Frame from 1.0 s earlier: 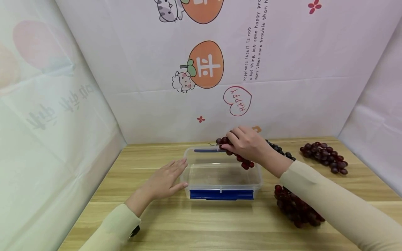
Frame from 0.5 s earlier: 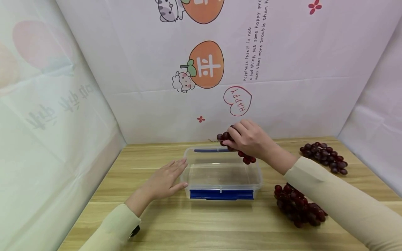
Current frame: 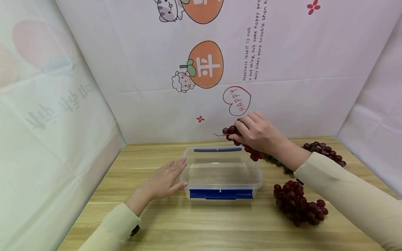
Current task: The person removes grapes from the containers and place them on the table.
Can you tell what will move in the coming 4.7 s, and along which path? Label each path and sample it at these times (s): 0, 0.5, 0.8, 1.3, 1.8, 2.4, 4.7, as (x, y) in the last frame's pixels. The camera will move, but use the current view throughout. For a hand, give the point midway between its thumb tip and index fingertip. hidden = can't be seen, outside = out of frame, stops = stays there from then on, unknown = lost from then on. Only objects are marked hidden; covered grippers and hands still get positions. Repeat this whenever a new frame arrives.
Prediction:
bunch of red grapes: (244, 142) (264, 134) (275, 131) (298, 133) (322, 136) (348, 147) (389, 194)
right hand: (238, 130) (258, 121) (270, 117) (295, 117) (322, 119) (349, 128) (382, 176)

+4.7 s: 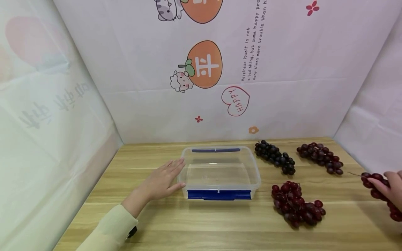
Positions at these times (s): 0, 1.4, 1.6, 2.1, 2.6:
bunch of red grapes: (386, 195) (353, 194) stops
right hand: (379, 177) (351, 184) (351, 184) (349, 187) (347, 186)

